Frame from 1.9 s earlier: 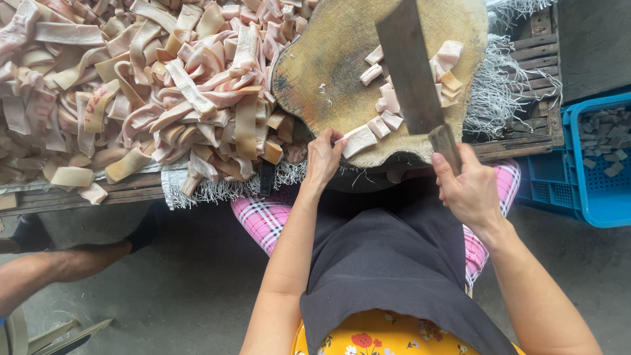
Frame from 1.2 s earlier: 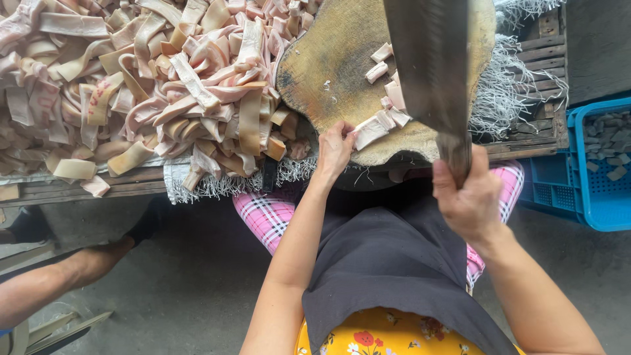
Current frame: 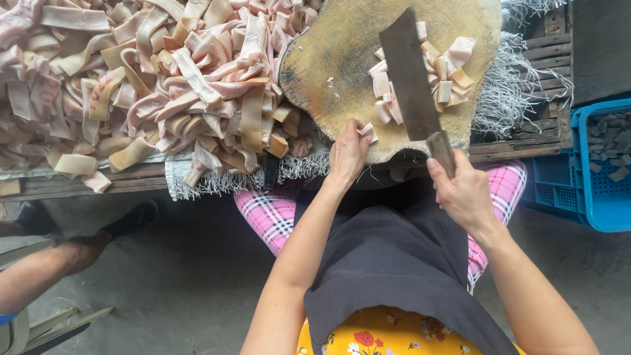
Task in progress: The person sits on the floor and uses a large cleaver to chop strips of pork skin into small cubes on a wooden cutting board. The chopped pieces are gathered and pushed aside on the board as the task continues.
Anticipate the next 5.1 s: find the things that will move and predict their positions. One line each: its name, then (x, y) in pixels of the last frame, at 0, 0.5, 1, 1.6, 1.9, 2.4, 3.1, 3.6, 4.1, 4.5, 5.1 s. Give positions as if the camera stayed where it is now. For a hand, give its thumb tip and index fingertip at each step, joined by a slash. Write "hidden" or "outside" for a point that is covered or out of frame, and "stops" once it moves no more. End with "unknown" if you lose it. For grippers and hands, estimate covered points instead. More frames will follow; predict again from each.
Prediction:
large cleaver: (414, 91) (401, 130) (418, 116) (425, 114) (426, 112) (369, 101) (336, 63) (438, 47) (483, 100) (428, 111) (400, 110)
long pink pork skin strip: hidden hidden (231, 73) (374, 96) (352, 123) (350, 136) (341, 146) (326, 95) (318, 104) stops
flat pink pork skin strip: hidden hidden hidden hidden hidden hidden hidden (388, 132) (391, 146) (372, 124) (365, 131)
pile of pork skin cubes: (434, 73) (413, 78) (421, 63) (444, 68) stops
left hand: (368, 137)/(362, 125) (238, 106)/(224, 86) (239, 80)/(238, 77) (348, 110)/(342, 101) (340, 147)/(328, 142) (348, 159)/(335, 148) (339, 157)/(327, 151) (328, 125)/(313, 102) (394, 111)/(387, 100) (350, 131)/(342, 123) (344, 137)/(342, 134)
right hand: (430, 162)/(436, 160) (440, 171)/(453, 163) (437, 169)/(455, 157) (438, 173)/(453, 166) (441, 173)/(453, 167) (390, 163)/(406, 149) (357, 113)/(373, 110) (439, 103)/(454, 92) (459, 162)/(470, 163) (439, 177)/(451, 166) (424, 164)/(437, 159)

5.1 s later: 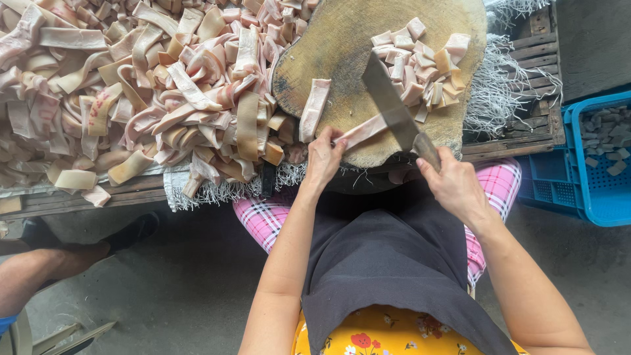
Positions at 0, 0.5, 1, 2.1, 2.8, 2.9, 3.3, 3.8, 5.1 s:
large cleaver: (395, 110) (387, 116) (419, 74) (434, 68) (411, 79) (385, 120) (411, 86) (419, 99) (397, 117)
long pink pork skin strip: (314, 109) (314, 109) (314, 109) (314, 109) (314, 109) (314, 109) (318, 98) (317, 105) (365, 129)
flat pink pork skin strip: (362, 132) (363, 128) (368, 133) (376, 124) (377, 122) (373, 124) (373, 124) hidden hidden
pile of pork skin cubes: (420, 65) (420, 65) (420, 65) (420, 65) (420, 65) (420, 65) (420, 65) (433, 59) (421, 57)
left hand: (342, 139)/(340, 137) (341, 136)/(340, 130) (343, 140)/(342, 135) (362, 129)/(360, 124) (359, 119)/(359, 112) (362, 117)/(359, 113) (331, 115)/(319, 102) (316, 123)/(302, 118) (346, 139)/(339, 134)
right hand: (421, 162)/(434, 157) (410, 165)/(424, 158) (426, 160)/(439, 154) (444, 147)/(458, 135) (421, 163)/(437, 148) (407, 175)/(421, 165) (436, 164)/(447, 151) (453, 143)/(466, 132) (422, 174)/(437, 160)

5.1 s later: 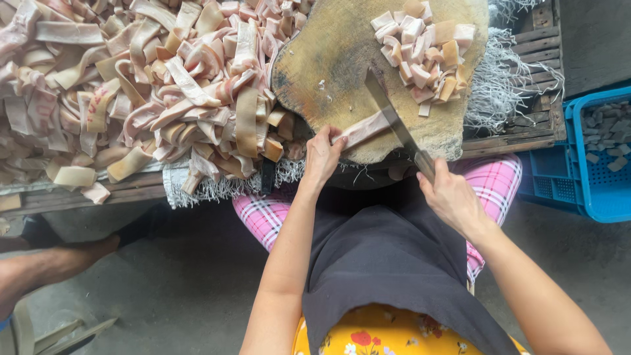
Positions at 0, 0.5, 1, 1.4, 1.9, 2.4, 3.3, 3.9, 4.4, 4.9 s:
large cleaver: (393, 118) (405, 93) (430, 73) (404, 112) (382, 129) (406, 85) (381, 143) (403, 109) (402, 108) (404, 65)
tan-backed pork skin strip: (246, 122) (246, 122) (246, 122) (246, 122) (246, 122) (246, 122) (241, 120) (277, 109) (357, 122) (352, 130)
pile of pork skin cubes: (423, 53) (423, 53) (423, 53) (423, 53) (423, 53) (423, 53) (423, 53) (396, 58) (414, 65) (414, 65)
left hand: (344, 140)/(336, 135) (352, 136)/(345, 132) (353, 131)/(351, 129) (355, 131)/(351, 127) (357, 130)/(355, 126) (343, 126)/(341, 119) (253, 140)/(225, 126) (284, 119)/(289, 119) (339, 135)/(337, 129) (328, 138)/(323, 131)
right hand: (418, 174)/(434, 161) (422, 169)/(438, 153) (431, 159)/(444, 148) (427, 169)/(437, 166) (408, 183)/(422, 170) (418, 172)/(431, 156) (420, 183)/(431, 172) (423, 163)/(439, 162) (422, 161)/(438, 158) (417, 145)/(432, 133)

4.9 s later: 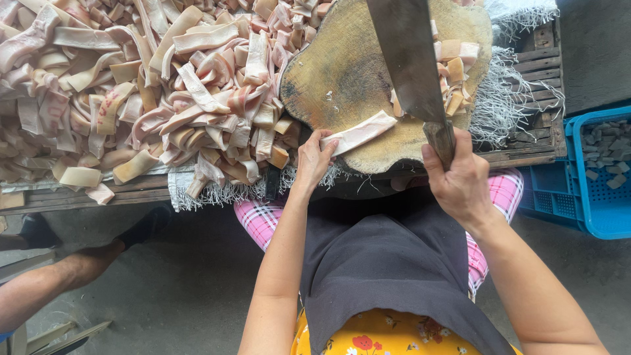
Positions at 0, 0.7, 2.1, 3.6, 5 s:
large cleaver: (416, 71) (429, 66) (379, 120) (394, 90) (400, 105)
tan-backed pork skin strip: (361, 133) (366, 133) (367, 134) (375, 130) hidden
pile of pork skin cubes: (449, 73) (449, 73) (449, 73) (449, 73) (402, 50)
left hand: (337, 141)/(332, 133) (349, 138)/(344, 132) (356, 136)/(350, 132) (369, 139)/(362, 122) (267, 74)/(245, 74)
right hand: (426, 149)/(441, 138) (434, 145)/(446, 136) (402, 173)/(417, 163) (417, 157)/(429, 145) (419, 159)/(436, 154)

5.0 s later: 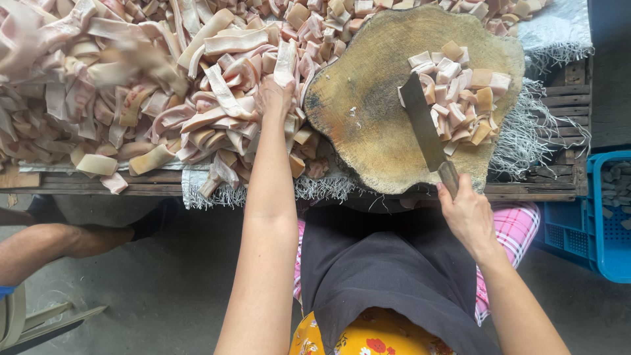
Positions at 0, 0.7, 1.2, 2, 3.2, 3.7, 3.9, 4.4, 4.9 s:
large cleaver: (425, 128) (432, 128) (426, 124) (457, 94) (415, 132) (394, 146) (423, 128) (398, 146) (448, 104)
thick white pork skin strip: (285, 65) (398, 129) (380, 154) (371, 156) (371, 158) (374, 160) (376, 155) (383, 159) (391, 150)
pile of pork skin cubes: (457, 95) (481, 121) stops
left hand: (293, 82)/(272, 80) (355, 132)/(363, 127) (356, 156)/(348, 152) (352, 161)/(346, 154) (358, 158)/(352, 151) (363, 155)/(357, 150) (367, 154)/(362, 147) (375, 151)/(370, 145) (382, 147)/(377, 142)
right hand: (439, 185)/(457, 181) (443, 182)/(459, 178) (442, 183)/(455, 177) (463, 168)/(472, 163) (439, 184)/(453, 179) (416, 196)/(431, 192) (442, 182)/(457, 174) (417, 197)/(432, 193) (443, 177)/(459, 166)

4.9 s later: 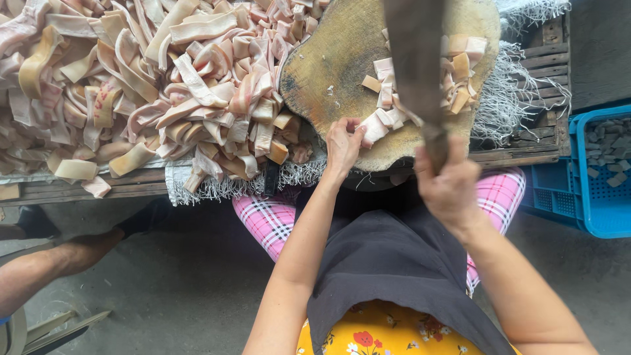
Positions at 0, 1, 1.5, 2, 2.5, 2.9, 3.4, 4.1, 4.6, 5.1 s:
large cleaver: (419, 74) (382, 118) (393, 134) (376, 103) (369, 86) (365, 106) (422, 72) (399, 104) (400, 100) (395, 100)
small tan pork skin piece: hidden hidden hidden hidden hidden hidden hidden hidden (275, 137) (288, 131)
left hand: (362, 127)/(358, 123) (367, 124)/(363, 117) (386, 147)/(375, 122) (373, 141)/(361, 118) (348, 145)/(330, 115) (370, 136)/(361, 124) (357, 130)/(361, 109) (285, 128)/(284, 113) (258, 112)/(258, 108) (291, 139)/(282, 127)
right hand: (419, 149)/(436, 137) (405, 171)/(421, 163) (419, 185)/(436, 177) (400, 156)/(412, 145) (392, 163)/(408, 153) (392, 156)/(408, 153) (429, 135)/(434, 134) (422, 157)/(437, 151) (424, 151)/(440, 151) (418, 151)/(435, 147)

